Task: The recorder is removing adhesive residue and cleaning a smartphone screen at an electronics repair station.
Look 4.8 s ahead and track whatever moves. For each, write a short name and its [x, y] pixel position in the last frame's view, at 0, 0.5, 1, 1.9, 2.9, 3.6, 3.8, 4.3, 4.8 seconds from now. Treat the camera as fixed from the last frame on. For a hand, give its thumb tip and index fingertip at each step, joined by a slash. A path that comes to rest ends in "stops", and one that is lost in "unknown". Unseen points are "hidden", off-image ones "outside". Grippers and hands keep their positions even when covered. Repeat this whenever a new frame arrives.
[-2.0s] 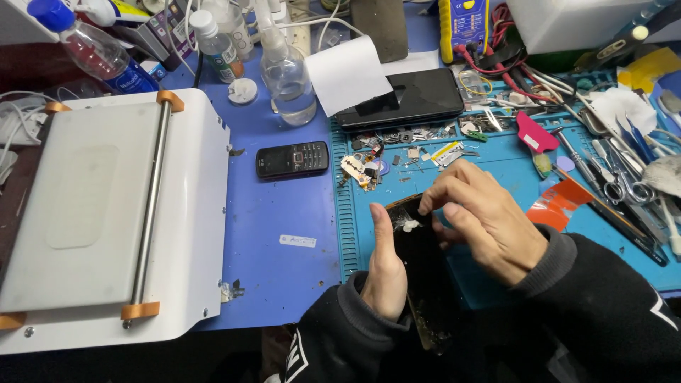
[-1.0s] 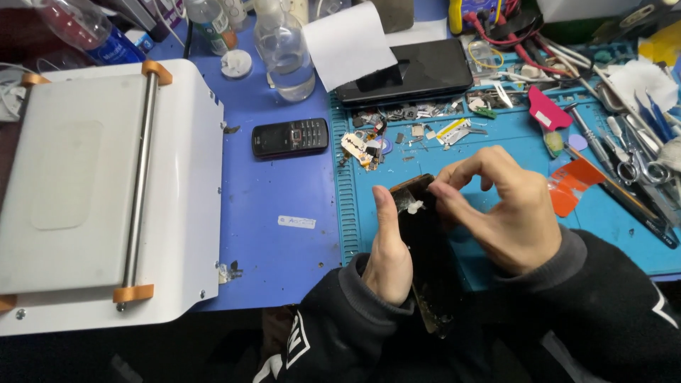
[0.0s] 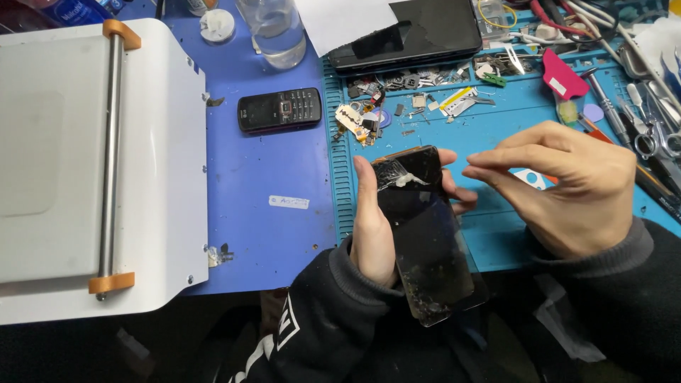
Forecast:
black smartphone with orange frame: [424, 234] [426, 233] [423, 236] [424, 236] [423, 234] [419, 233] [422, 238] [426, 246] [428, 250]
whitish lump of adhesive residue: [404, 180] [411, 183] [411, 183] [417, 185] [396, 203] [410, 186] [416, 187] [431, 187] [447, 188]
left hand: [349, 157]/[446, 157] [359, 158]/[447, 150] [359, 152]/[445, 142] [368, 152]/[452, 144] [333, 169]/[451, 148] [350, 157]/[444, 142] [363, 158]/[449, 152] [365, 160]/[448, 145] [377, 162]/[457, 165]
right hand: [478, 171]/[482, 152] [494, 161]/[494, 130] [487, 189]/[499, 176] [499, 203]/[481, 176] [537, 186]/[514, 167] [472, 200]/[476, 170] [426, 203]/[425, 162] [447, 204]/[435, 180] [453, 204]/[437, 178]

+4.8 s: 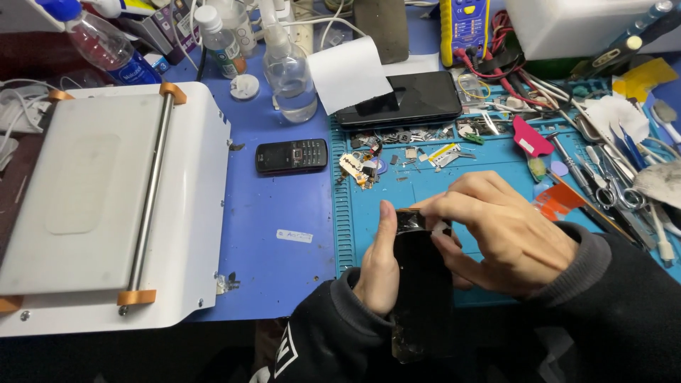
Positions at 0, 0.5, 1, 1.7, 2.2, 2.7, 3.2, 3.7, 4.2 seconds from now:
black smartphone with orange frame: [422, 283] [425, 287] [421, 279] [411, 272] [394, 254] [399, 251] [402, 253] [403, 252] [407, 260]
whitish lump of adhesive residue: [438, 227] [424, 225] [426, 221] [464, 222] [443, 256] [447, 255] [499, 213] [491, 230] [496, 200]
left hand: [377, 202]/[447, 207] [384, 205]/[454, 231] [387, 203]/[453, 221] [366, 199]/[437, 207] [320, 201]/[403, 176] [326, 199]/[407, 175] [334, 198]/[413, 179] [337, 195]/[417, 177] [341, 197]/[422, 176]
right hand: [444, 241]/[429, 218] [451, 242]/[425, 224] [432, 236]/[427, 220] [463, 221]/[450, 201] [500, 225]/[475, 206] [482, 270]/[450, 250] [529, 237]/[503, 214] [526, 251]/[498, 229] [523, 207]/[506, 190]

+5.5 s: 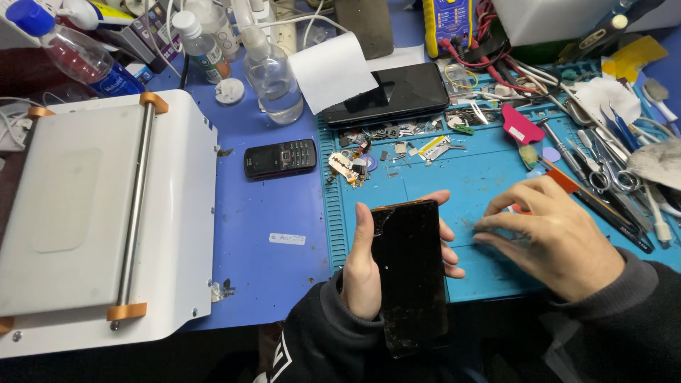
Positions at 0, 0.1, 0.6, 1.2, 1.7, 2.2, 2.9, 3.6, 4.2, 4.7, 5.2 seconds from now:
left hand: [353, 203]/[444, 194] [353, 202]/[443, 193] [349, 203]/[438, 201] [364, 200]/[438, 217] [353, 203]/[400, 186] [356, 203]/[437, 200] [365, 205]/[435, 225] [352, 203]/[431, 224] [357, 205]/[408, 199] [381, 208]/[429, 221] [381, 206]/[438, 217]
right hand: [484, 244]/[483, 226] [478, 250]/[477, 232] [486, 213]/[476, 199] [419, 224]/[387, 213] [410, 234]/[376, 221] [419, 249]/[398, 220] [403, 252]/[398, 234] [395, 242]/[405, 230] [400, 242]/[396, 226] [403, 238]/[405, 230] [411, 234]/[424, 221]

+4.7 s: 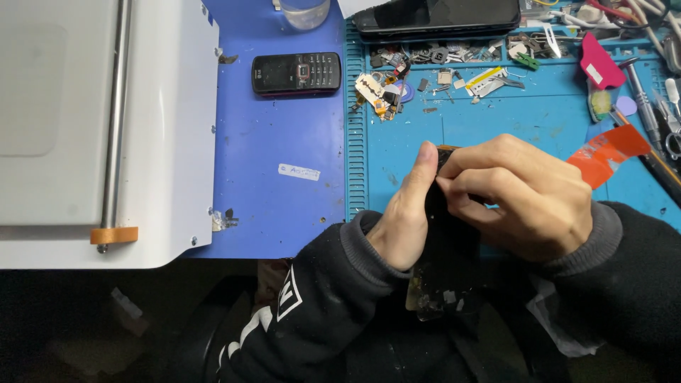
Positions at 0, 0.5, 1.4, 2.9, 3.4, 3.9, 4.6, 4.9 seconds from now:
whitish lump of adhesive residue: hidden [520, 181] [520, 181] [519, 181] [525, 182] [520, 178] [515, 227] [515, 227]
left hand: [422, 149]/[476, 170] [421, 146]/[489, 167] [404, 132]/[487, 140] [407, 133]/[489, 140] [409, 132]/[491, 142] [410, 132]/[495, 142] [399, 128]/[499, 142] [394, 127]/[499, 136]
right hand: [448, 187]/[456, 178] [461, 183]/[487, 168] [501, 182]/[529, 140] [526, 199]/[540, 169] [525, 197]/[539, 167] [530, 190]/[534, 167] [532, 178]/[535, 153] [515, 181]/[515, 149]

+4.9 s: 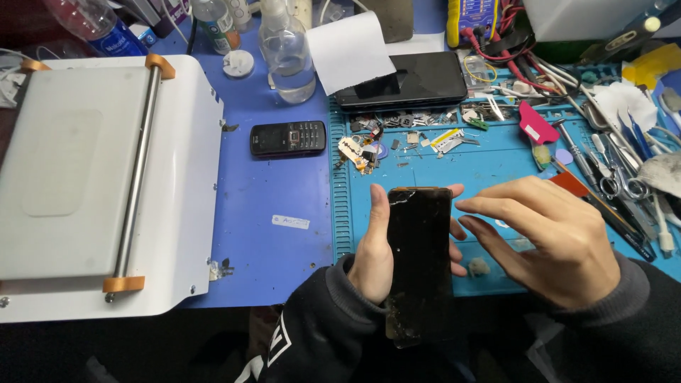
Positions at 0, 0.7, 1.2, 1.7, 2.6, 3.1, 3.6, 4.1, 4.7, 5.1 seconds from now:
black smartphone with orange frame: [419, 266] [418, 266] [416, 267] [424, 280] [425, 281] [425, 280] [426, 278] [426, 275] [423, 279] [416, 276]
left hand: [370, 187]/[458, 191] [363, 192]/[453, 205] [357, 199]/[455, 221] [381, 206]/[448, 205] [385, 200]/[445, 230] [387, 199]/[454, 221] [386, 196]/[453, 237] [385, 196]/[440, 204] [380, 192]/[446, 218] [375, 194]/[450, 229]
right hand: [473, 228]/[467, 202] [445, 235]/[433, 216] [432, 232]/[408, 205] [431, 224]/[414, 193] [425, 228]/[410, 202] [426, 239]/[418, 207] [420, 223]/[420, 210] [429, 238]/[419, 217] [423, 232]/[424, 222] [425, 224]/[421, 192]

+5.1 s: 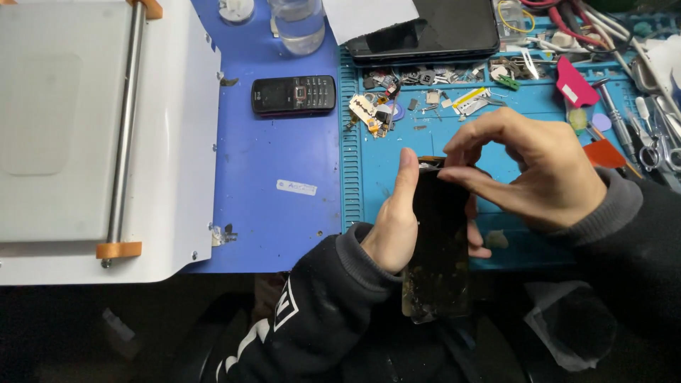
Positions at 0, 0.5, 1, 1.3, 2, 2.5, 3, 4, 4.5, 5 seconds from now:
black smartphone with orange frame: [438, 239] [441, 238] [448, 247] [452, 248] [454, 247] [446, 240] [444, 238] [437, 238] [438, 241] [445, 236]
left hand: [399, 149]/[479, 191] [402, 150]/[465, 194] [407, 151]/[475, 195] [415, 151]/[488, 183] [415, 152]/[479, 198] [403, 151]/[475, 193] [408, 151]/[471, 205] [379, 148]/[471, 184] [382, 147]/[478, 179] [380, 148]/[497, 167]
right hand: [454, 184]/[455, 146] [452, 186]/[444, 167] [443, 200]/[451, 173] [463, 190]/[472, 171] [450, 203]/[463, 189] [459, 184]/[482, 166] [462, 180]/[465, 170] [487, 182]/[495, 161] [507, 188]/[495, 180] [524, 180]/[536, 166]

